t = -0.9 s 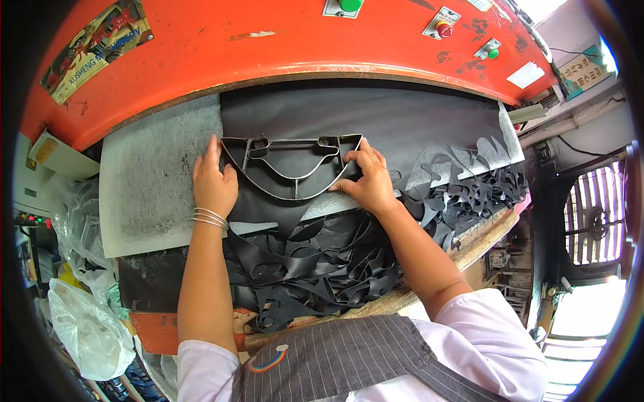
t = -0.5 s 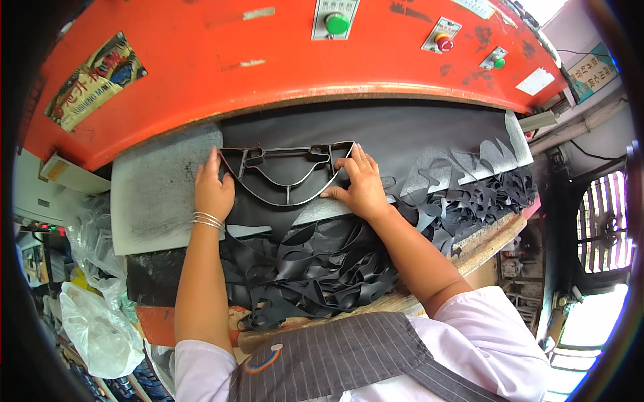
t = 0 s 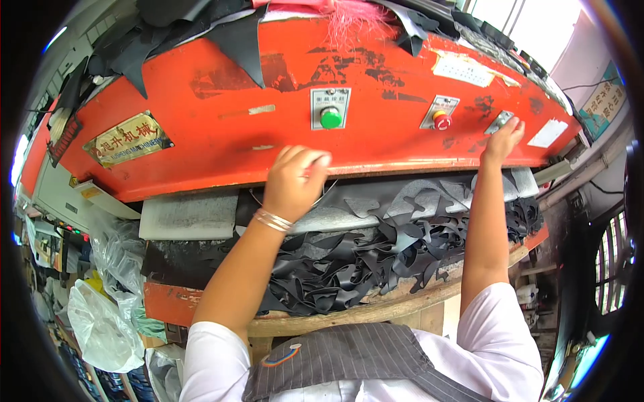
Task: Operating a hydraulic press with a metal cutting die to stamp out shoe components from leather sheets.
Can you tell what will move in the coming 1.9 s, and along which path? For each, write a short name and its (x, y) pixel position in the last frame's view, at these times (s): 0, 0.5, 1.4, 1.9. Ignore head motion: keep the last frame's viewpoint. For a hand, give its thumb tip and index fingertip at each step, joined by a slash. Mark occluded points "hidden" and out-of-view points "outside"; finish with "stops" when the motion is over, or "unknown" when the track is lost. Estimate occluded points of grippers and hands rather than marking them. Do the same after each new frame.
curved metal cutting die: (294, 192) (289, 189) (284, 186) (341, 250)
left hand: (323, 160)/(323, 156) (281, 284)/(272, 288) (232, 296)/(231, 298) (240, 139)/(241, 146)
right hand: (512, 117)/(516, 117) (543, 151)/(544, 147) (278, 220)/(280, 213) (366, 291)/(355, 283)

